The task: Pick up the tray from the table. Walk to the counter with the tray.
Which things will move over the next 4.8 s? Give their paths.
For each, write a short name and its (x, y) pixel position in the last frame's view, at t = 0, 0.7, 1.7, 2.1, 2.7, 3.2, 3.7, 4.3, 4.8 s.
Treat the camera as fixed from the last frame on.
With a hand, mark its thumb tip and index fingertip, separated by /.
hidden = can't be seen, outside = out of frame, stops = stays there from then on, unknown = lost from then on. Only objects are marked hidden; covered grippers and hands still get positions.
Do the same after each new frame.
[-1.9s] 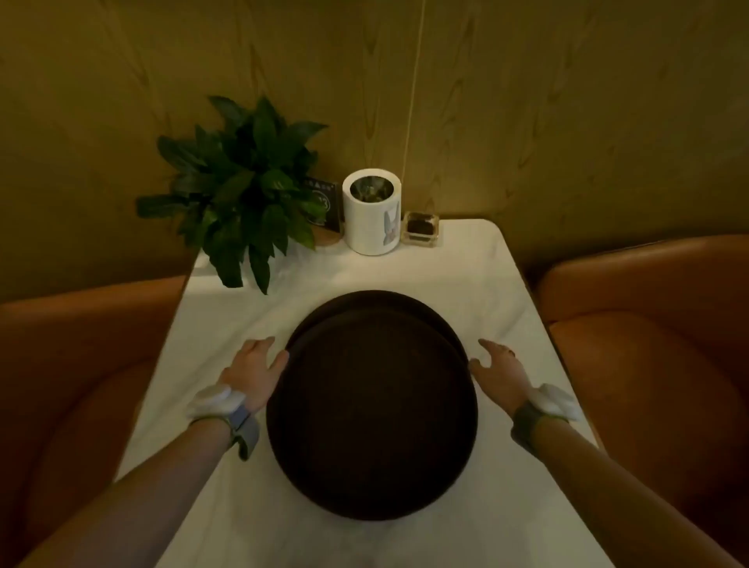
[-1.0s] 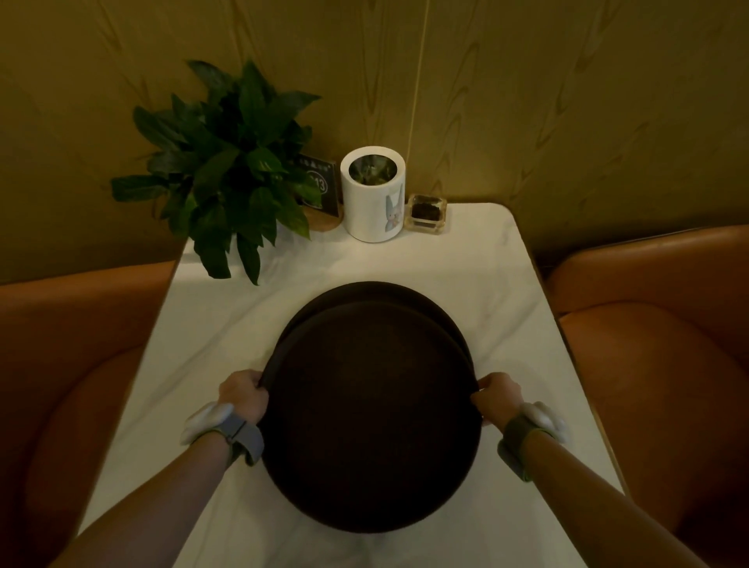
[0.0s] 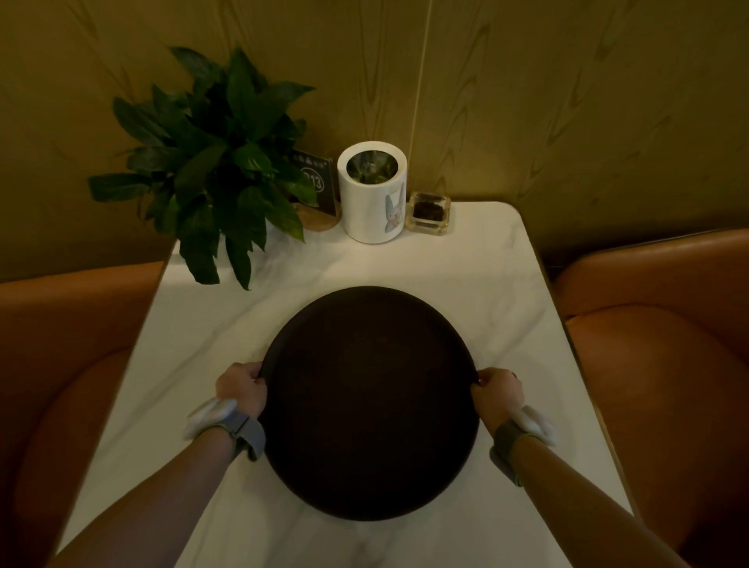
round dark brown serving trays (nested stack): (370, 403) (370, 404) (171, 446) outside hidden hidden hidden hidden hidden
left hand: (257, 379)/(267, 366) (271, 387)/(267, 405) outside unknown
right hand: (480, 385)/(471, 381) (470, 380)/(478, 385) (389, 319)/(390, 319) outside unknown

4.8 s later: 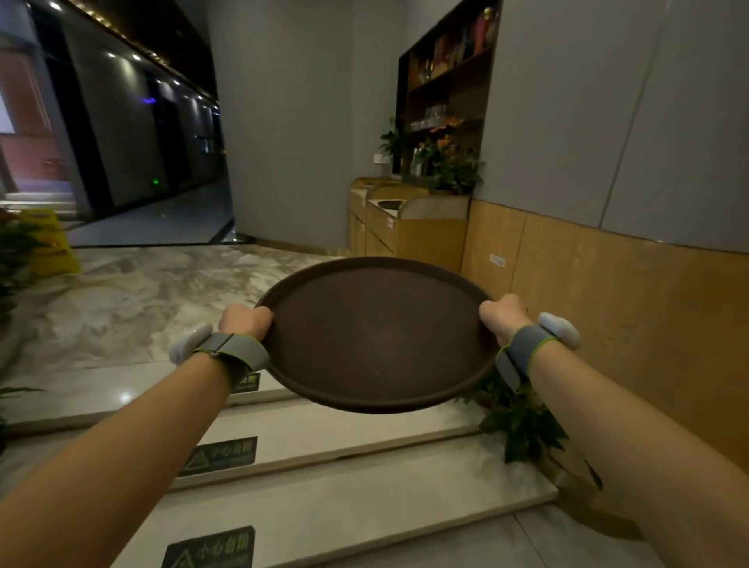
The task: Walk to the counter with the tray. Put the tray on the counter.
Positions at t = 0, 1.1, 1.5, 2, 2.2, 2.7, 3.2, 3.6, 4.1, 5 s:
round dark brown serving trays (nested stack): (377, 334) (329, 209) (333, 190) (332, 170) (329, 164) (327, 149) (342, 152) (359, 151) (382, 156) (397, 176)
left hand: (268, 314)/(255, 324) (284, 198)/(275, 205) (294, 182)/(287, 188) (299, 164)/(293, 170) (297, 157)/(291, 162) (298, 142)/(294, 147) (318, 146)/(314, 151) (339, 145)/(336, 150) (369, 152)/(368, 157) (393, 171)/(393, 174)
right hand: (488, 312)/(495, 313) (375, 199)/(379, 204) (372, 179)/(377, 183) (366, 162)/(369, 166) (361, 155)/(365, 160) (357, 142)/(361, 147) (369, 145)/(375, 149) (383, 145)/(388, 148) (399, 149)/(405, 153) (409, 172)/(410, 175)

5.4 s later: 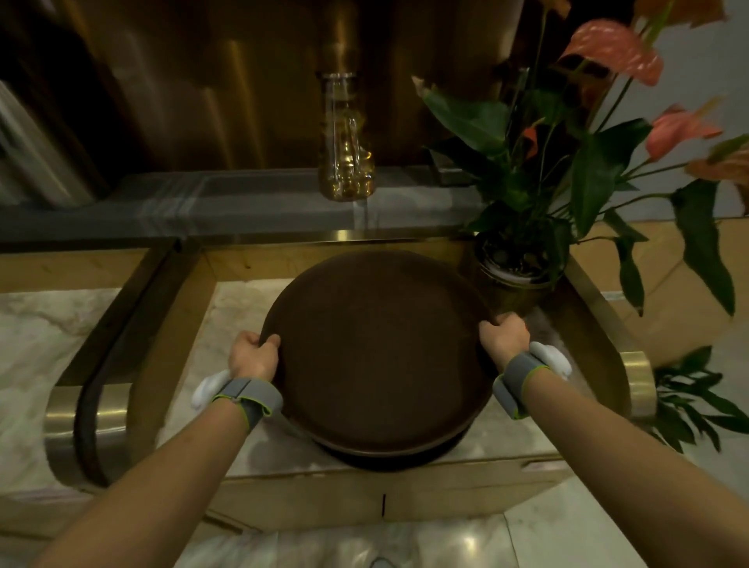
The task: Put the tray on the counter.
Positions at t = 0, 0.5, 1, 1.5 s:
round dark brown serving trays (nested stack): (379, 353) (390, 372) (384, 378) (383, 380)
left hand: (273, 335)/(264, 342) (297, 356)/(288, 364) (295, 364)/(286, 371) (294, 370)/(283, 377)
right hand: (485, 321)/(496, 321) (483, 353)/(493, 361) (476, 359)/(478, 372) (474, 356)/(484, 361)

